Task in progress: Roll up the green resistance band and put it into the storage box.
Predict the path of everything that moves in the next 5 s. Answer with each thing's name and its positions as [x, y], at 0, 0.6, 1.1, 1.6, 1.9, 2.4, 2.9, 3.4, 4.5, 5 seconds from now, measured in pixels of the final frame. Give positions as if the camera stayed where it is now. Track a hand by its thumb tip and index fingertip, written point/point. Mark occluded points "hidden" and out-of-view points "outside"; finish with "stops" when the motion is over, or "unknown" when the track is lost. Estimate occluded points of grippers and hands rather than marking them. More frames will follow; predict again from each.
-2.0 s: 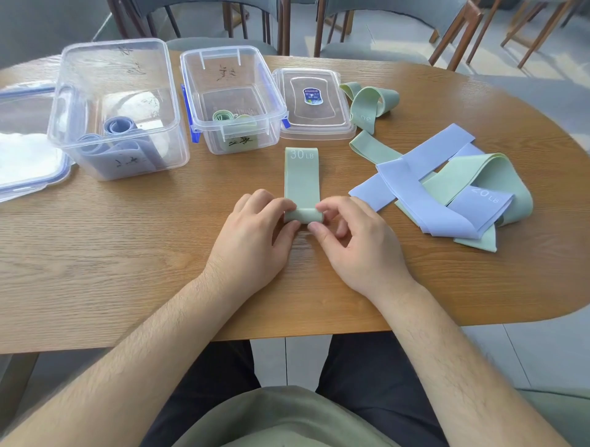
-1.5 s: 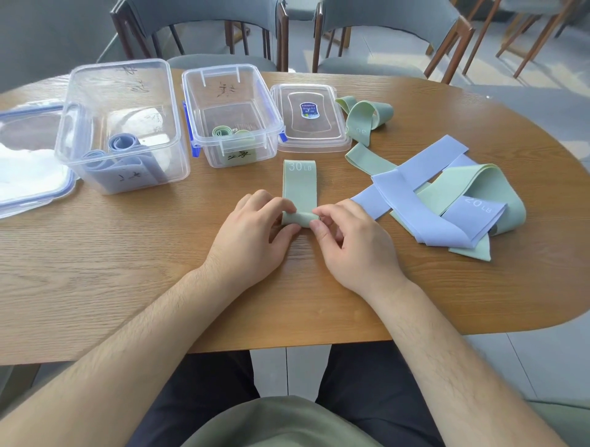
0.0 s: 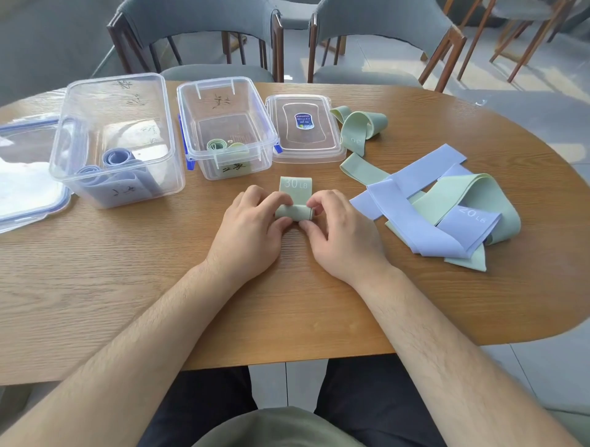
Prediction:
green resistance band: [296, 201] [295, 204] [297, 204] [298, 197] [299, 189] [301, 182] [289, 210] [272, 211] [243, 148] [240, 107]
left hand: [285, 218]/[286, 203] [286, 221]/[287, 207] [291, 221]/[289, 197] [288, 211]/[286, 193] [291, 200]/[288, 189] [296, 199]/[296, 174] [305, 221]/[283, 208] [283, 196]/[295, 209] [236, 162]/[243, 145] [211, 130]/[235, 130]
right hand: [305, 221]/[311, 205] [305, 224]/[310, 210] [310, 218]/[310, 207] [309, 211]/[309, 194] [310, 197]/[312, 183] [311, 192]/[309, 174] [298, 190]/[304, 211] [268, 227]/[274, 186] [248, 162]/[236, 137] [239, 124]/[249, 113]

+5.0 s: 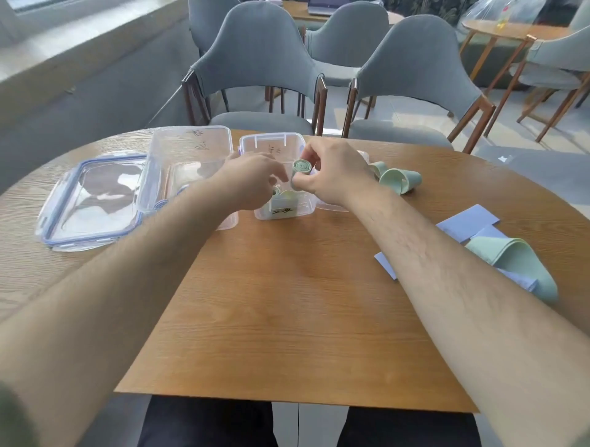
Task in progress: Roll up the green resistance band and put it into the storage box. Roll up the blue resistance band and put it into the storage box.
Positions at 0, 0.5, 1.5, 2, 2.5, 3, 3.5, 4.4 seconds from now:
green resistance band: [301, 167] [296, 178] [283, 193] stops
blue resistance band: [520, 281] [520, 281] [520, 281] [520, 281] [520, 281] [520, 281] [462, 280] [358, 251]
left hand: [268, 179]/[288, 180] [280, 187]/[288, 196] [268, 180]/[275, 186] [288, 179]/[278, 175] [307, 160]/[302, 166] [417, 252]/[412, 257] [427, 257]/[411, 269] [348, 207]/[350, 203]
right hand: [296, 178]/[304, 169] [285, 181]/[296, 176] [290, 196]/[280, 188] [289, 183]/[282, 184] [320, 167]/[322, 182] [423, 263]/[425, 265] [434, 267]/[446, 258] [355, 202]/[352, 213]

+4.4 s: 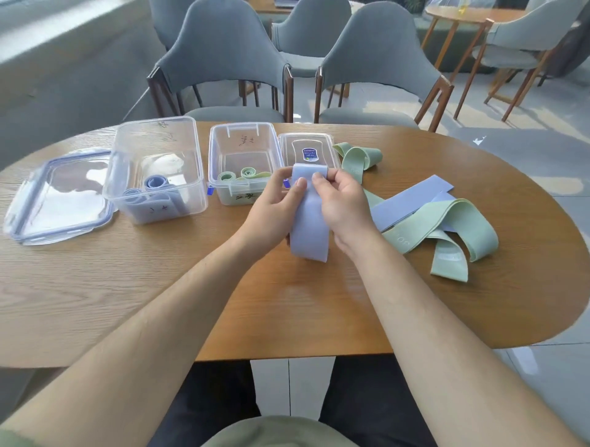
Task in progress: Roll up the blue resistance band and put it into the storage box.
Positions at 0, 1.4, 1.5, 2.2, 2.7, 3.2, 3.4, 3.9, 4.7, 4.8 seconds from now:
blue resistance band: [310, 212] [303, 234] [307, 226] [318, 241] [317, 252] [309, 263] stops
left hand: [303, 178]/[307, 175] [299, 221]/[296, 227] [304, 216]/[305, 215] [300, 224]/[315, 217] [301, 235]/[306, 225] [304, 229]/[301, 218] [306, 227]/[305, 218] [310, 214]/[311, 200] [305, 233]/[313, 224] [308, 243]/[317, 236]
right hand: [312, 174]/[310, 185] [321, 182]/[318, 174] [322, 193]/[315, 189] [325, 258]/[315, 243] [339, 234]/[337, 227] [327, 222]/[328, 208] [323, 218]/[325, 200] [321, 210]/[313, 203] [327, 209]/[311, 201] [331, 210]/[308, 203]

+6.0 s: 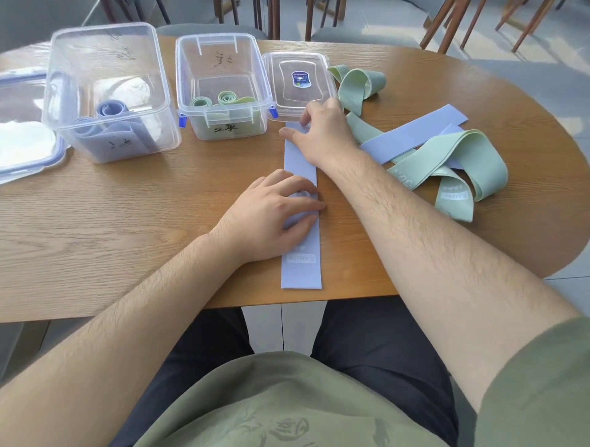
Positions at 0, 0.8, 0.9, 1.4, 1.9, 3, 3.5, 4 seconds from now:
left hand: [310, 213]/[320, 208] [311, 225]/[320, 219] [311, 236]/[321, 231] [311, 241]/[323, 237] [315, 262]/[324, 257] [294, 263]/[295, 245] [294, 292]/[286, 284] [298, 286]/[289, 283]
right hand: [281, 129]/[304, 127] [296, 169]/[293, 150] [296, 169]/[293, 151] [290, 175]/[293, 160] [290, 177]/[296, 163] [321, 270]/[314, 258] [317, 291]/[316, 289] [304, 292]/[312, 289]

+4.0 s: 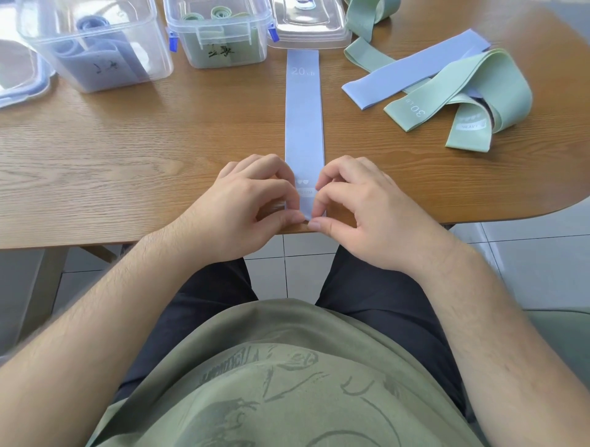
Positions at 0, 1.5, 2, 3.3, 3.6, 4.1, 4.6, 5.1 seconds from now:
left hand: [303, 213]/[293, 213] [300, 212]/[303, 214] [298, 211]/[305, 213] [301, 209]/[296, 211] [299, 202]/[298, 198] [298, 201]/[300, 200] [300, 209]/[301, 200] [300, 200]/[294, 203]
right hand: [310, 221]/[318, 219] [309, 211]/[315, 209] [310, 211]/[318, 216] [309, 208]/[312, 210] [314, 204]/[311, 207] [310, 207]/[310, 207] [314, 200]/[309, 207] [315, 202]/[312, 207]

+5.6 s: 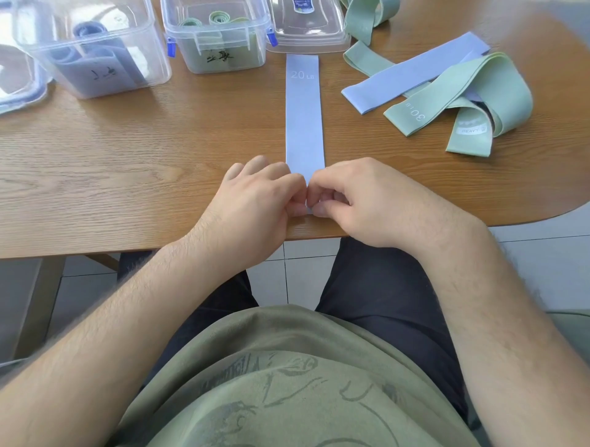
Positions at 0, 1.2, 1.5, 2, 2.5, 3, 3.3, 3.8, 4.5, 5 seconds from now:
blue resistance band: [304, 135] [305, 133] [304, 130] [305, 129] [305, 127] [305, 124] [305, 124] [305, 122] [306, 117] [306, 116]
left hand: [294, 195]/[295, 202] [299, 207]/[294, 202] [300, 193]/[295, 196] [303, 195]/[295, 194] [306, 189]/[298, 190] [303, 188]/[297, 184] [302, 178]/[294, 181] [303, 178]/[298, 176] [298, 172]/[297, 171] [299, 171]/[294, 165]
right hand: [316, 201]/[311, 206] [312, 198]/[310, 199] [315, 191]/[310, 197] [316, 196]/[313, 193] [321, 186]/[311, 187] [326, 181]/[313, 178] [322, 183]/[314, 180] [324, 176]/[316, 173] [325, 165]/[312, 165] [321, 171]/[316, 165]

